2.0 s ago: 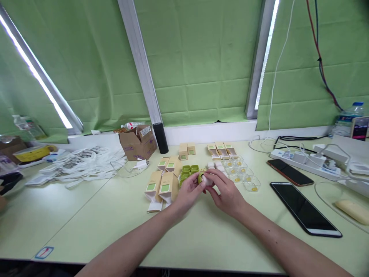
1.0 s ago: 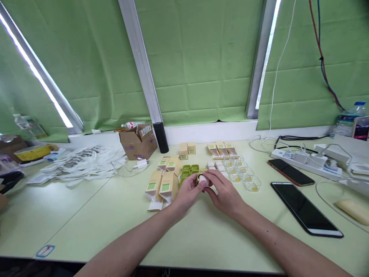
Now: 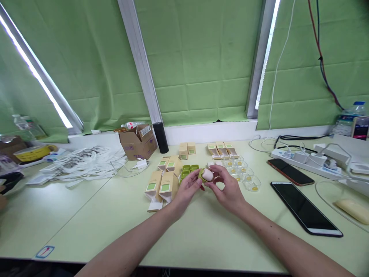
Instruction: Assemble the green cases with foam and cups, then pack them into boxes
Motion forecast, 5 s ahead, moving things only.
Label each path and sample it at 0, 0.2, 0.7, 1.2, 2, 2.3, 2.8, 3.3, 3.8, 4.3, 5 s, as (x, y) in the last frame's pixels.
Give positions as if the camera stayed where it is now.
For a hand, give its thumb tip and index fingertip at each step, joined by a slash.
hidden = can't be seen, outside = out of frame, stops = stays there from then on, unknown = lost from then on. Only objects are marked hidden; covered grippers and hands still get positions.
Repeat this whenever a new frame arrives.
green plastic case: (203, 175) (206, 174) (206, 182) (200, 173) (195, 168) (195, 167) (195, 167) (192, 166) stops
white foam piece: (208, 175) (211, 171) (213, 176) (205, 178) (198, 173) (197, 172) (197, 172) (195, 170) stops
clear plastic cup with yellow spot: (252, 183) (252, 183) (252, 183) (252, 183) (248, 183) (249, 183) (214, 189) (209, 190) (205, 174) (209, 172) (215, 170)
left hand: (203, 179)/(206, 172) (199, 177)/(200, 168) (203, 187)/(208, 173) (203, 176)/(201, 175) (191, 167)/(197, 178) (190, 166)/(197, 177) (190, 166)/(196, 177) (188, 166)/(195, 173) (184, 165)/(194, 169) stops
right hand: (207, 181)/(209, 169) (209, 177)/(212, 166) (211, 172)/(208, 171) (214, 171)/(209, 172) (254, 182)/(250, 178) (262, 185)/(255, 186) (221, 186)/(219, 195) (216, 193)/(213, 193) (208, 171)/(207, 167) (202, 181)/(205, 162) (221, 160)/(213, 169)

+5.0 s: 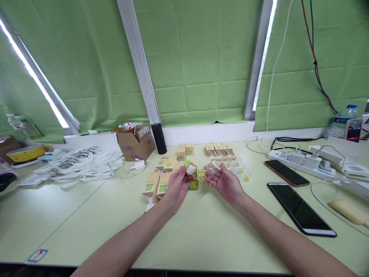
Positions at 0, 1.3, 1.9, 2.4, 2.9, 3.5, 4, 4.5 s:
green plastic case: (189, 165) (194, 170) (196, 172) (197, 173) stops
white foam piece: (191, 169) (197, 176) (200, 178) (201, 180) (201, 180) hidden hidden hidden
clear plastic cup with yellow spot: (212, 171) (203, 177) (201, 180) (202, 181) (202, 182) (203, 178) stops
left hand: (184, 166)/(190, 171) (193, 171)/(196, 173) (195, 174)/(196, 172) (197, 175)/(196, 173) (198, 176)/(197, 174) (193, 173)/(194, 168) (201, 179)/(196, 171) (200, 178)/(196, 172)
right hand: (219, 161)/(211, 170) (201, 184)/(204, 168) (200, 186)/(202, 170) (200, 186)/(202, 170) (200, 185)/(202, 170) (202, 182)/(204, 167) (202, 180)/(203, 167) (201, 183)/(204, 168)

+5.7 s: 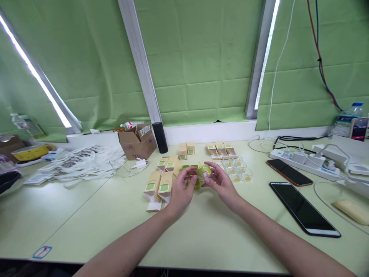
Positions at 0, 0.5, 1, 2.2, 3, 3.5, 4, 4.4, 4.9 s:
green plastic case: (201, 172) (214, 163) (209, 165) (205, 187) (208, 193) stops
white foam piece: hidden (218, 168) (209, 172) hidden hidden hidden hidden hidden hidden
clear plastic cup with yellow spot: (206, 173) (219, 169) (210, 174) (207, 196) (210, 202) stops
small tan carton with green label: (212, 148) (212, 148) (212, 148) (212, 148) (212, 149) (205, 148) (193, 152) (191, 149) (212, 172)
left hand: (198, 175)/(197, 170) (194, 175)/(193, 181) (198, 174)/(198, 177) (209, 198)/(207, 182) (212, 206)/(210, 192) (209, 189)/(206, 177) (186, 150)/(193, 157) (190, 155)/(188, 153) (196, 178)/(199, 163)
right hand: (204, 178)/(206, 164) (222, 164)/(215, 166) (216, 169)/(213, 165) (229, 161)/(223, 158) (215, 160)/(214, 162) (215, 157)/(210, 158) (208, 178)/(203, 181) (210, 181)/(205, 183) (214, 177)/(212, 159)

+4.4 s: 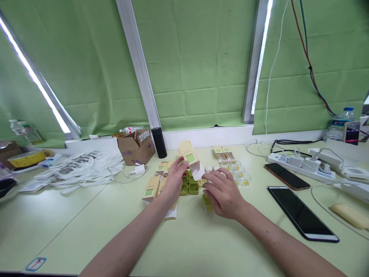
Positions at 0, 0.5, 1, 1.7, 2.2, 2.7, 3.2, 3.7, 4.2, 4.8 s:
small tan carton with green label: (189, 155) (210, 178) (206, 186) (206, 172) (200, 170) stops
left hand: (189, 161)/(186, 158) (195, 184)/(197, 169) (192, 186)/(198, 186) (198, 187)/(192, 169) (195, 179)/(187, 170) (197, 185)/(193, 173) (199, 186)/(198, 172) (197, 181)/(194, 169) (198, 181)/(196, 170) (198, 182)/(197, 171)
right hand: (208, 187)/(204, 189) (213, 183)/(210, 164) (217, 183)/(209, 181) (208, 185)/(207, 171) (209, 182)/(210, 168) (212, 178)/(206, 169) (213, 179)/(206, 169) (210, 181)/(203, 169) (208, 183)/(205, 171) (207, 179)/(204, 171)

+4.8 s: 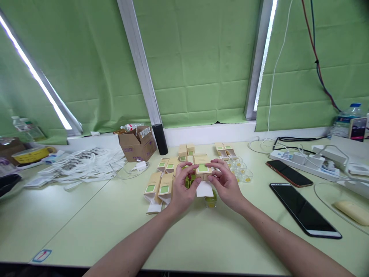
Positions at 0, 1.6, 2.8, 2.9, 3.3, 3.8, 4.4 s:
small tan carton with green label: (202, 167) (201, 169) (200, 168) (200, 168) (200, 167) (199, 165) (193, 159)
left hand: (199, 178)/(198, 167) (199, 179)/(195, 164) (200, 180)/(194, 166) (200, 180)/(194, 166) (199, 178)/(194, 168) (200, 178)/(196, 165) (192, 169)/(194, 162)
right hand: (209, 175)/(206, 167) (209, 177)/(204, 167) (206, 180)/(204, 169) (207, 179)/(204, 168) (207, 177)/(204, 169) (207, 177)/(203, 166) (204, 193)/(200, 169)

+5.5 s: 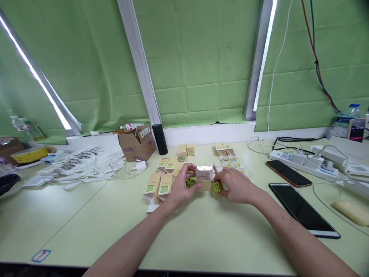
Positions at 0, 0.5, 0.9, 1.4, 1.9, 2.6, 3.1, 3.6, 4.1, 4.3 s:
green plastic case: (217, 187) (219, 186) (219, 186) (221, 168) (210, 168) (209, 178) (207, 186) (206, 189) (205, 192) (205, 193)
clear plastic cup with yellow spot: (217, 195) (219, 193) (219, 193) (220, 176) (208, 176) (208, 186) hidden hidden hidden hidden
small tan carton with green label: (204, 179) (207, 192) (207, 192) (206, 192) (209, 193) (207, 196) stops
left hand: (203, 183)/(197, 171) (206, 192)/(203, 177) (202, 187)/(206, 189) (198, 184)/(205, 172) (197, 188)/(203, 170) (196, 190)/(201, 168) stops
right hand: (222, 192)/(218, 188) (224, 191)/(220, 187) (224, 192)/(220, 187) (222, 172)/(221, 168) (214, 172)/(210, 166) (213, 183)/(210, 177) (211, 191)/(209, 188) (210, 183)/(210, 189) (208, 186)/(208, 192) (208, 187)/(208, 193)

